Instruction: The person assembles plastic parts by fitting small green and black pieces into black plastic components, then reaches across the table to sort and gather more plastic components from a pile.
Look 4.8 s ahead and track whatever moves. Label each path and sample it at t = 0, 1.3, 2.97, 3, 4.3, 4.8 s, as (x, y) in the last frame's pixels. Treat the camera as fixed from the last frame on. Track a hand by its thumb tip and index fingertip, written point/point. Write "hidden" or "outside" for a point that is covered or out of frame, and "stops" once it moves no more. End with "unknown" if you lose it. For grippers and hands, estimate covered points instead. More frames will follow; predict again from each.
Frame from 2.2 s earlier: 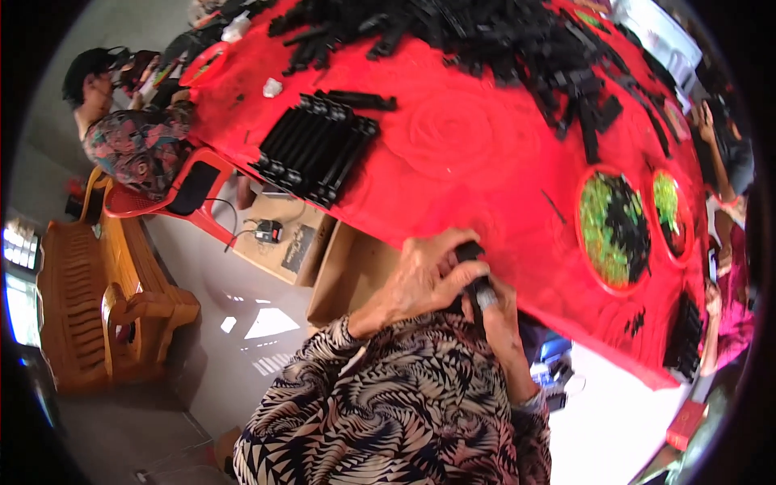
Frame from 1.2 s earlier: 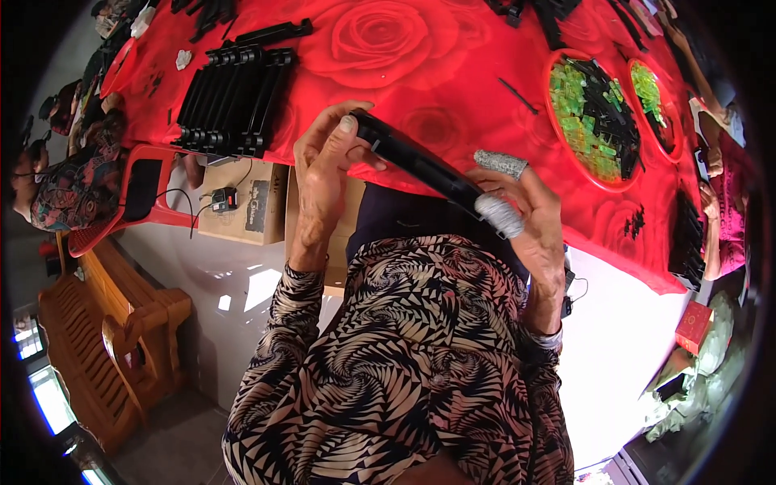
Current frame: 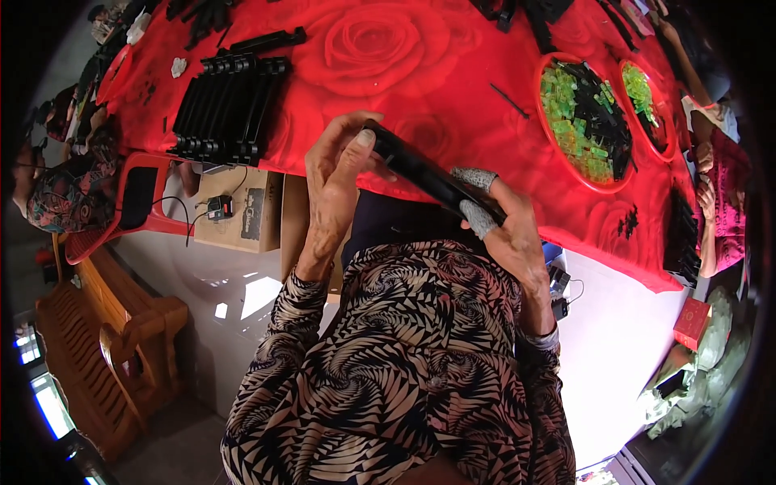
long black plastic bracket: (430, 177) (423, 194) (437, 182) (438, 184) (453, 197) (435, 181)
left hand: (368, 131)/(379, 122) (403, 161)/(403, 146) (429, 162)/(444, 172) (434, 166)/(450, 178) (447, 183)/(462, 200) (426, 165)/(443, 182)
right hand: (477, 217)/(465, 191) (449, 228)/(449, 210) (454, 223)/(467, 170) (455, 226)/(466, 167) (455, 221)/(462, 180) (483, 203)/(512, 170)

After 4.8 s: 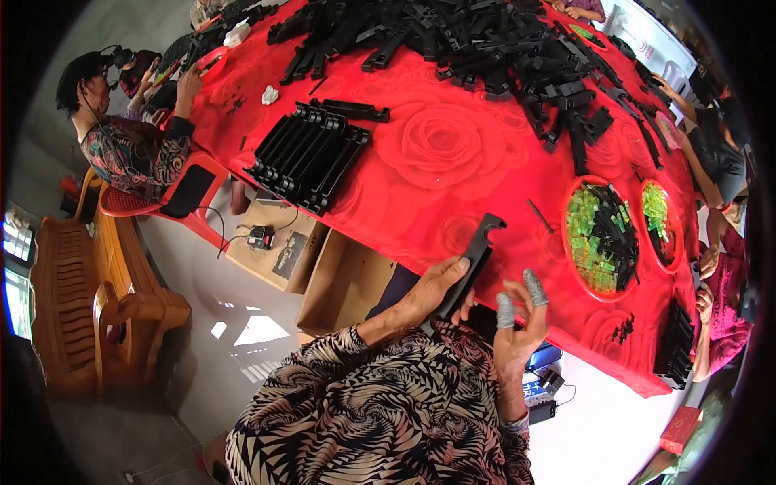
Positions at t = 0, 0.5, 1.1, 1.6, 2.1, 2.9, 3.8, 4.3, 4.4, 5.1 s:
long black plastic bracket: (467, 273) (478, 303) (507, 288) (358, 162) (332, 159) (331, 161) (338, 165) stops
left hand: (463, 258)/(472, 276) (486, 287)/(485, 313) (472, 314)/(487, 285) (353, 196)/(349, 188) (321, 184)/(316, 181) (319, 181)/(311, 180) (358, 194)/(353, 190) (463, 249)/(460, 245) (465, 249)/(463, 245) (468, 251)/(466, 245)
right hand: (501, 297)/(529, 274) (494, 299)/(504, 279) (530, 293)/(538, 281) (510, 288)/(514, 274) (507, 289)/(510, 274) (505, 290)/(509, 275) (493, 289)/(501, 274) (489, 293)/(497, 277) stops

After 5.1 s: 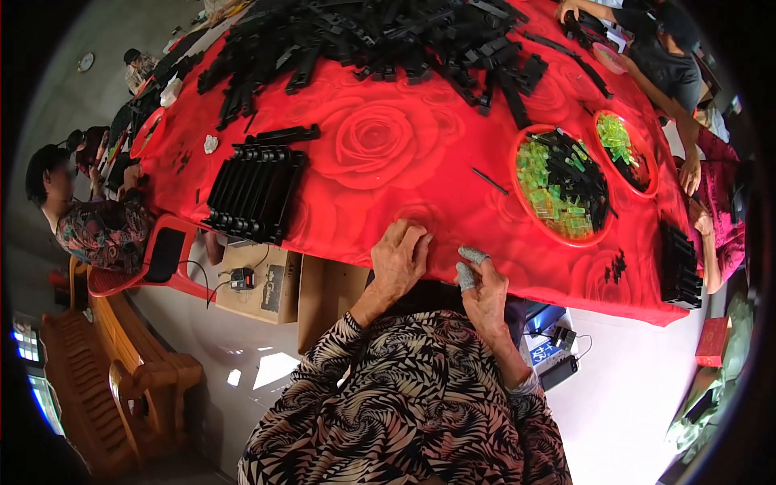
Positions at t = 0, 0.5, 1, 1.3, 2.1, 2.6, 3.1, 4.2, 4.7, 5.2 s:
right hand: (463, 271)/(466, 256) (463, 269)/(466, 254) (463, 269)/(466, 254) (464, 269)/(466, 255) (464, 270)/(466, 257) (464, 269)/(466, 256) (464, 269)/(467, 256) (414, 300)/(408, 287) (399, 322)/(388, 319) (375, 336)/(367, 333)

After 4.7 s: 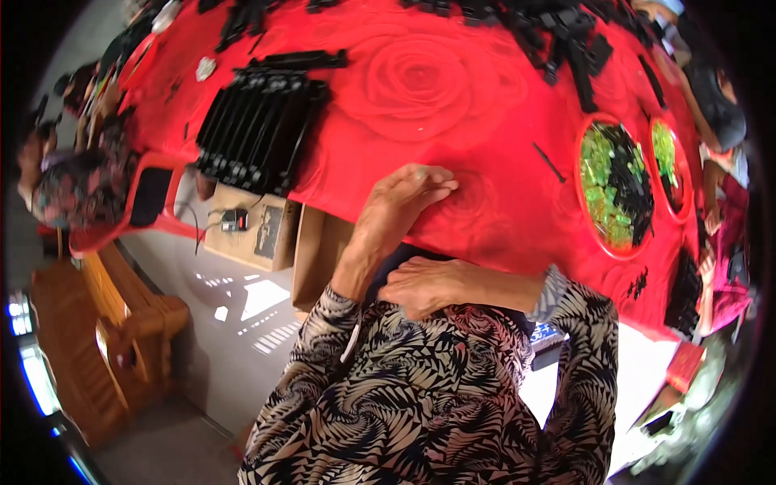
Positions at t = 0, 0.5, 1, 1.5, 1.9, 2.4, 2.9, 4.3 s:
bunch of black plastic brackets: hidden hidden hidden hidden hidden outside outside (419, 15)
left hand: (419, 171)/(434, 178) (410, 184)/(423, 194) (451, 195)/(451, 204) outside/(388, 3) outside outside outside (445, 16)/outside
right hand: (414, 301)/(400, 294) (381, 307)/(372, 301) (348, 281)/(328, 272) (358, 259)/(340, 249) (355, 227)/(350, 218) (364, 233)/(373, 228) (364, 229)/(363, 226) (342, 222)/(348, 212)

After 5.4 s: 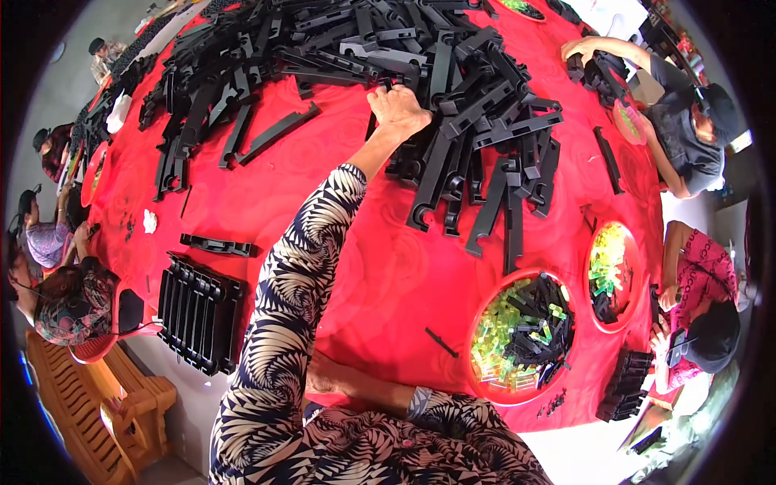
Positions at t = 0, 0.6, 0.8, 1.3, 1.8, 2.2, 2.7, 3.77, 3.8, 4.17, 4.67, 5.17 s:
bunch of black plastic brackets: (400, 131) (442, 171) (415, 200) (411, 258) (401, 272) stops
bunch of black plastic brackets: hidden hidden hidden hidden hidden (272, 61) (313, 62) (378, 77) (379, 77) (402, 96) (471, 120) (472, 143)
left hand: (420, 115)/(394, 90) (470, 166)/(453, 141) (445, 199)/(420, 168) (436, 277)/(408, 222) (292, 123)/(254, 106) (252, 93)/(221, 93) (318, 42)/(300, 39) (376, 59)/(360, 55) (387, 62)/(368, 59) (386, 93)/(365, 84) (491, 104)/(471, 108) (451, 94)/(425, 117)
right hand: (288, 379)/(297, 377) (286, 376)/(285, 375) (294, 384)/(272, 373) (282, 371)/(274, 365) (294, 372)/(281, 364) (297, 380)/(282, 369) (297, 380)/(293, 371) (294, 384)/(296, 380) (296, 383)/(296, 376) (284, 378)/(290, 378) (288, 359)/(291, 353) (297, 360)/(292, 353)

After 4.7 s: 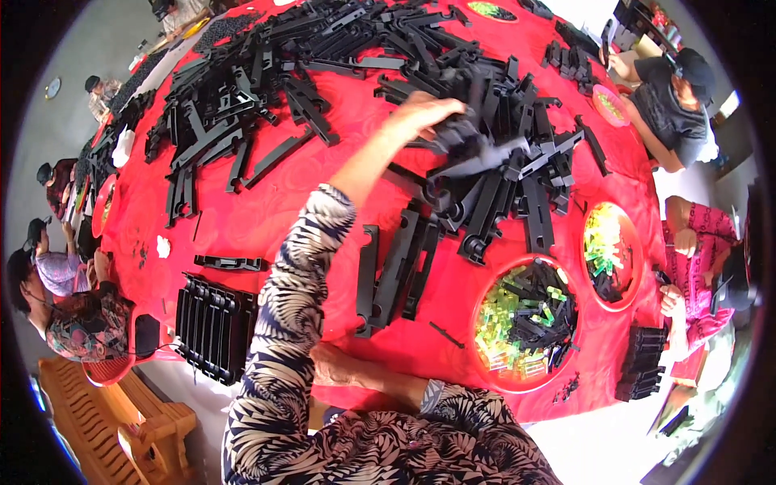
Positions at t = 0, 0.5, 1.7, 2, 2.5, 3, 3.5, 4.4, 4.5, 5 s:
bunch of black plastic brackets: (458, 127) (459, 151) stops
small bunch of black plastic brackets: (308, 107) (308, 107) (318, 126) (331, 156) (367, 220) (374, 235) stops
left hand: (473, 111)/(457, 116) (436, 106)/(416, 130) (330, 108)/(322, 99) (350, 136)/(344, 116) (383, 200)/(382, 170) (388, 157)/(372, 137) (366, 77)/(344, 67) (316, 48)/(298, 48) (294, 58)/(272, 48) (303, 67)/(282, 57)
right hand: (305, 365)/(307, 359) (314, 366)/(309, 359) (344, 393)/(348, 386) (304, 368)/(302, 363) (308, 360)/(301, 355) (308, 372)/(303, 364) (315, 377)/(304, 364) (315, 382)/(311, 375) stops

